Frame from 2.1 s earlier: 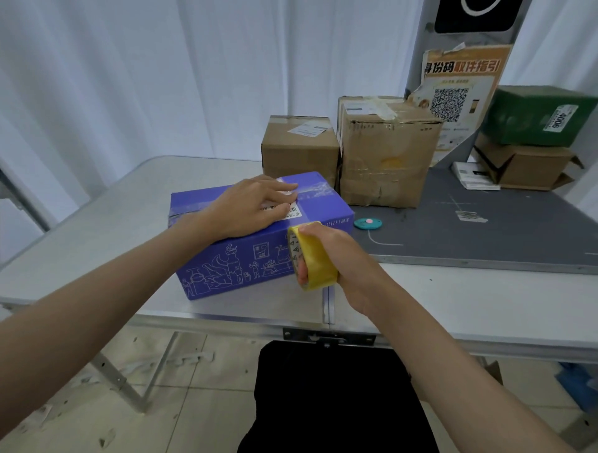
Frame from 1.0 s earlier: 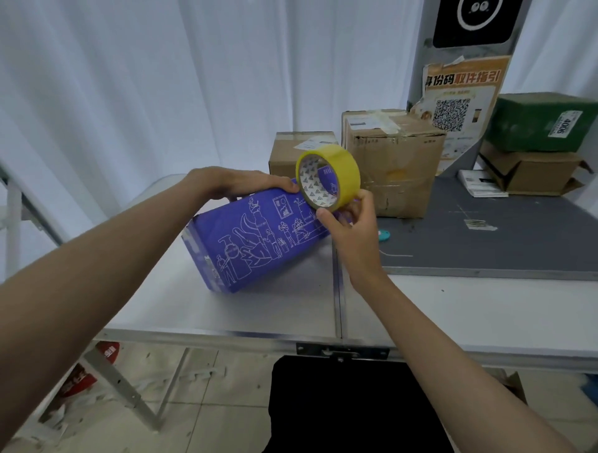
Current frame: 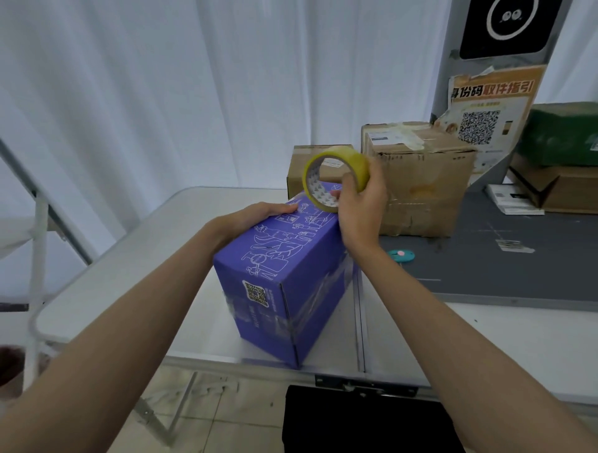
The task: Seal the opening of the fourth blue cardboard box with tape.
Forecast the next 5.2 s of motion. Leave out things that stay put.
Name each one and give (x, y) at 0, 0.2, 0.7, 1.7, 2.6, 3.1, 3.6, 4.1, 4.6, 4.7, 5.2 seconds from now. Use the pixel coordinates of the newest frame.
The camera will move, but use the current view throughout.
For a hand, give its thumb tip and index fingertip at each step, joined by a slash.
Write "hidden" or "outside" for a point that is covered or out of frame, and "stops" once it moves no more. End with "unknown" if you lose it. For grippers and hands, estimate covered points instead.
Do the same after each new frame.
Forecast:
blue cardboard box: (288, 273) (289, 272) (295, 270) (300, 275) (291, 284) (291, 282) (297, 285) (303, 284) (290, 273) (286, 268) (282, 263)
yellow tape roll: (335, 178) (342, 181) (379, 203) (378, 245) (283, 202) (340, 208) (376, 208) (390, 222) (362, 218) (352, 224) (356, 274)
left hand: (298, 211)/(296, 231) (300, 211)/(298, 231) (300, 211)/(299, 229) (357, 238)/(344, 195) (284, 235)/(286, 226) (275, 232)/(271, 214) (287, 237)/(289, 217) (330, 234)/(306, 215) (335, 265)/(323, 211) (321, 264)/(318, 211) (316, 256)/(306, 209)
right hand: (348, 177)/(350, 160) (352, 173)/(355, 142) (387, 188)/(374, 157) (388, 226)/(390, 208) (291, 223)/(300, 205) (352, 202)/(343, 175) (378, 199)/(362, 175) (391, 207)/(373, 188) (360, 217)/(366, 206) (345, 225)/(347, 229) (357, 266)/(349, 274)

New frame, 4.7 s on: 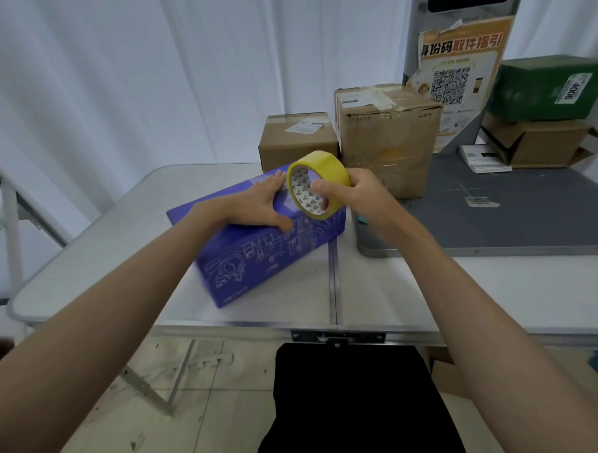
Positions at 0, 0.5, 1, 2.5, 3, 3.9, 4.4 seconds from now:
blue cardboard box: (260, 235) (256, 231) (246, 210) (247, 204) (251, 202) (250, 204) (237, 218)
yellow tape roll: (318, 185) (324, 234) (303, 206) (285, 169) (304, 201) (301, 205) (284, 156)
left hand: (293, 227)/(289, 178) (287, 221)/(278, 176) (260, 181)/(271, 177) (262, 189)/(272, 143) (264, 190)/(273, 149) (271, 177)/(277, 153) (259, 165)/(257, 185)
right hand: (311, 186)/(313, 191) (324, 224)/(319, 234) (309, 201)/(301, 214) (290, 141)/(287, 163) (301, 167)/(303, 188) (297, 185)/(291, 201) (281, 141)/(277, 157)

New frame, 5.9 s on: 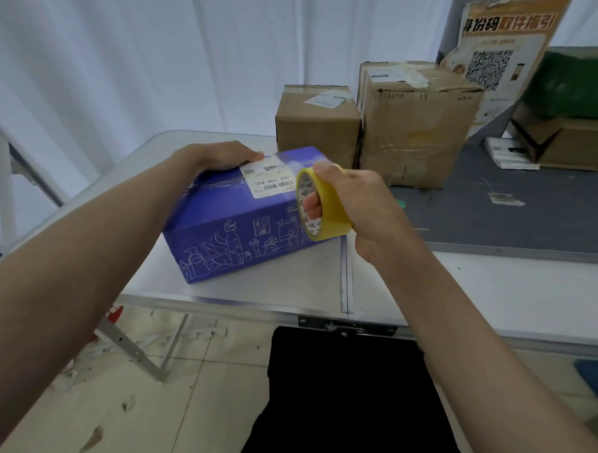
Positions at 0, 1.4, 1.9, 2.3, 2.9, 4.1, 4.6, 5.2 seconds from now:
blue cardboard box: (252, 213) (251, 205) (248, 203) stops
yellow tape roll: (324, 204) (329, 213) (301, 236) (301, 236) (305, 233) (322, 241) (378, 228) (409, 204)
small teal box cutter: (400, 204) (400, 204) (383, 204) (332, 167) (309, 187) (358, 186) (394, 214) (394, 214)
left hand: (263, 153)/(258, 175) (319, 180)/(292, 149) (301, 196)/(295, 153) (274, 181)/(265, 194) (311, 223)/(322, 235) (331, 227)/(342, 234) (396, 234)/(395, 240) (409, 200)/(404, 161)
right hand: (318, 160)/(311, 183) (354, 178)/(338, 197) (384, 207)/(384, 192) (335, 168)/(321, 145) (304, 195)/(300, 188) (348, 192)/(345, 179) (403, 189)/(407, 200) (414, 208)/(403, 204)

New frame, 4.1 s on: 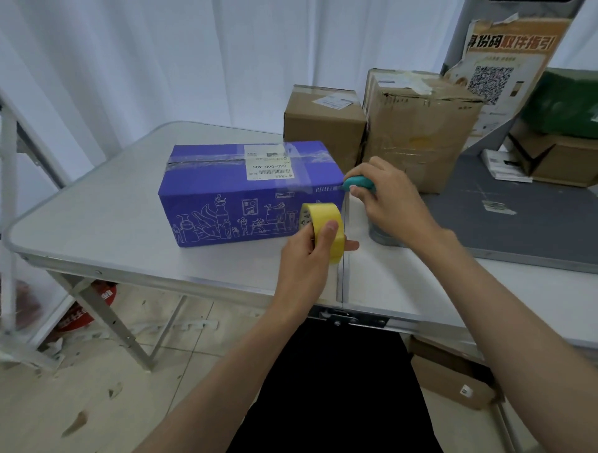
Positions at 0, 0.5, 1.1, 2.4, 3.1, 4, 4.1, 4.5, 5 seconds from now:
yellow tape roll: (322, 231) (375, 222) (405, 202) (415, 196) (438, 203) (427, 206) stops
small teal box cutter: (359, 183) (391, 214) stops
left hand: (332, 217)/(342, 225) (393, 228)/(391, 234) (407, 198)/(404, 161) (403, 185)/(392, 183) (410, 195)/(405, 194) (305, 183)/(294, 177) (305, 187)/(291, 180) (292, 144)/(286, 171) (302, 146)/(301, 147)
right hand: (349, 187)/(348, 175) (402, 189)/(404, 199) (411, 206)/(401, 202) (403, 213)/(411, 203) (461, 201)/(454, 201) (302, 191)/(307, 184) (303, 191)/(310, 186) (319, 143)/(309, 127) (321, 158)/(320, 132)

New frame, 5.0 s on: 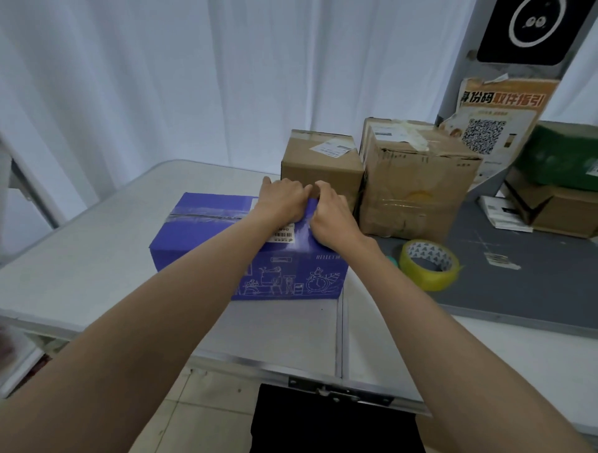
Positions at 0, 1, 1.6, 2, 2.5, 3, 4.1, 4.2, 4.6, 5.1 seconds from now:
blue cardboard box: (250, 246) (255, 247) (245, 239) (240, 238) (240, 237) (246, 246) (242, 241) (245, 236) (240, 254) (235, 254)
left hand: (299, 195)/(298, 195) (208, 180)/(188, 180) (203, 158)/(177, 185) (316, 183)/(284, 182) (305, 157)/(283, 181) (317, 193)/(292, 189) (287, 162)/(276, 185) (286, 160)/(281, 177) (309, 186)/(283, 177) (319, 191)/(295, 202)
right hand: (319, 210)/(318, 184) (317, 208)/(318, 183) (325, 189)/(333, 194) (324, 186)/(319, 184) (324, 185)/(322, 184) (334, 186)/(330, 204) (308, 196)/(312, 185) (310, 192)/(315, 179) (324, 173)/(316, 176) (322, 198)/(321, 187)

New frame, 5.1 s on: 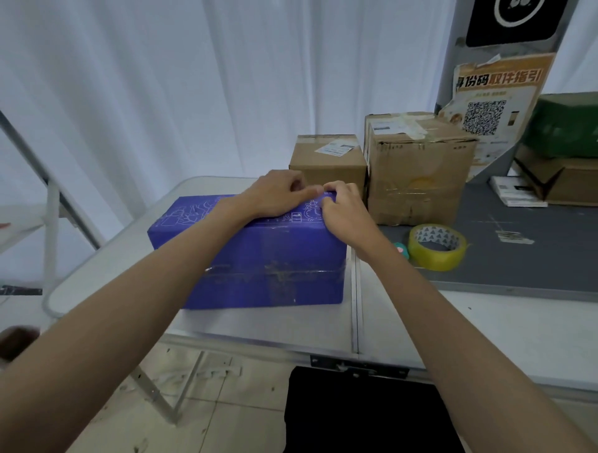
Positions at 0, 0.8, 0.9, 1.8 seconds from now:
blue cardboard box: (252, 250) (245, 233) (247, 231) (258, 187)
left hand: (321, 187)/(301, 200) (251, 284)/(240, 212) (250, 274)/(237, 213) (255, 212)/(247, 183)
right hand: (324, 193)/(324, 183) (292, 215)/(304, 225) (285, 217)/(299, 225) (269, 200)/(276, 183)

